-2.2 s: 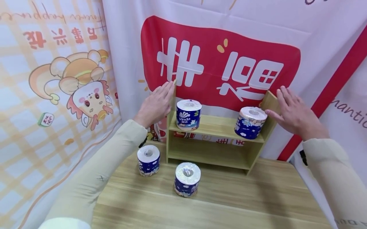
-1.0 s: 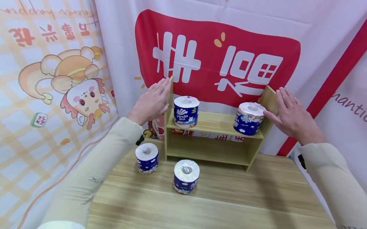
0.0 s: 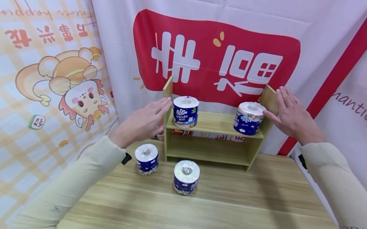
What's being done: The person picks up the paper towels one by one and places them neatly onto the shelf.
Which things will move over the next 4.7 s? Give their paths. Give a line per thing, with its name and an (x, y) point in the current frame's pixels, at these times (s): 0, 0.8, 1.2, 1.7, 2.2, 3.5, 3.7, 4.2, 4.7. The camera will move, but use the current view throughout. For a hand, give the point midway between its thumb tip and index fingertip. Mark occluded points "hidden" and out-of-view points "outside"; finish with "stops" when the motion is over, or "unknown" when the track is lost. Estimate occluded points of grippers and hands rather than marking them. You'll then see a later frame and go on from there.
left hand: (167, 115) (177, 145) (181, 162) (180, 171) (182, 176) (185, 179) stops

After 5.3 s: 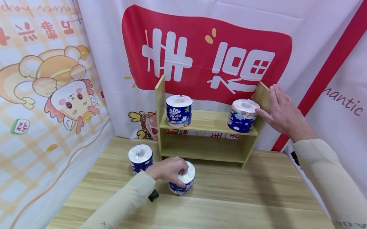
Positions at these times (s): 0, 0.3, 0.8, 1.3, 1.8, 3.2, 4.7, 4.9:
blue wrapped paper roll: (182, 178) (182, 177) (183, 173) (186, 169) (188, 166) (192, 157) (194, 149) (194, 149)
left hand: (181, 180) (180, 178) (181, 173) (184, 170) (187, 167) (192, 157) (194, 148) (194, 148)

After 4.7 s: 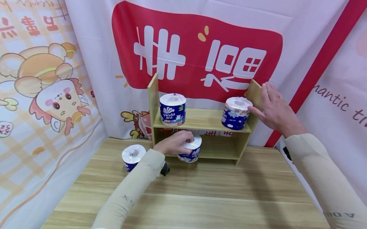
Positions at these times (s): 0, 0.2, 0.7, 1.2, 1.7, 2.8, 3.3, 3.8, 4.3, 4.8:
left hand: (189, 147) (189, 147) (188, 146) (187, 145) (187, 144) (186, 144) (182, 145) (174, 148) (161, 153) (147, 155)

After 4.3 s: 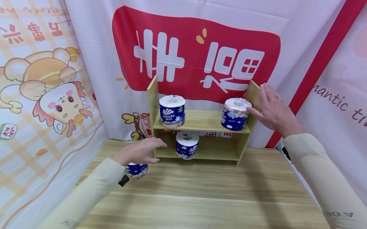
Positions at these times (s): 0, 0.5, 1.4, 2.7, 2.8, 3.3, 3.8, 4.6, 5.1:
left hand: (161, 154) (147, 156) (132, 160) (134, 163) (134, 163) (135, 163) stops

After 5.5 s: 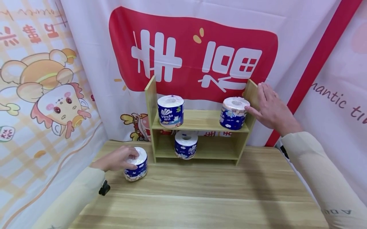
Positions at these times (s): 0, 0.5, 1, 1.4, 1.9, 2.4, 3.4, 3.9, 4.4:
blue wrapped paper roll: (135, 164) (137, 165) (139, 166) (142, 167) (147, 167) (153, 168) (166, 170) (172, 172) (180, 173)
left hand: (136, 162) (138, 164) (140, 165) (143, 166) (148, 167) (153, 168) (166, 171) (173, 174) (179, 175)

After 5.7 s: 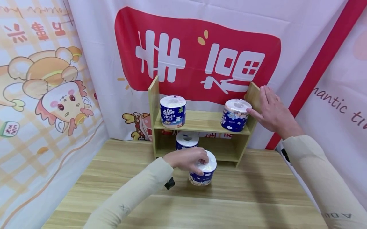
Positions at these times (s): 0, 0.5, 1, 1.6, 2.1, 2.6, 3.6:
blue wrapped paper roll: (202, 168) (204, 165) (207, 160) (208, 155) (210, 152) (209, 148) (208, 147)
left hand: (201, 170) (204, 166) (207, 160) (210, 155) (211, 152) (211, 149) (210, 146)

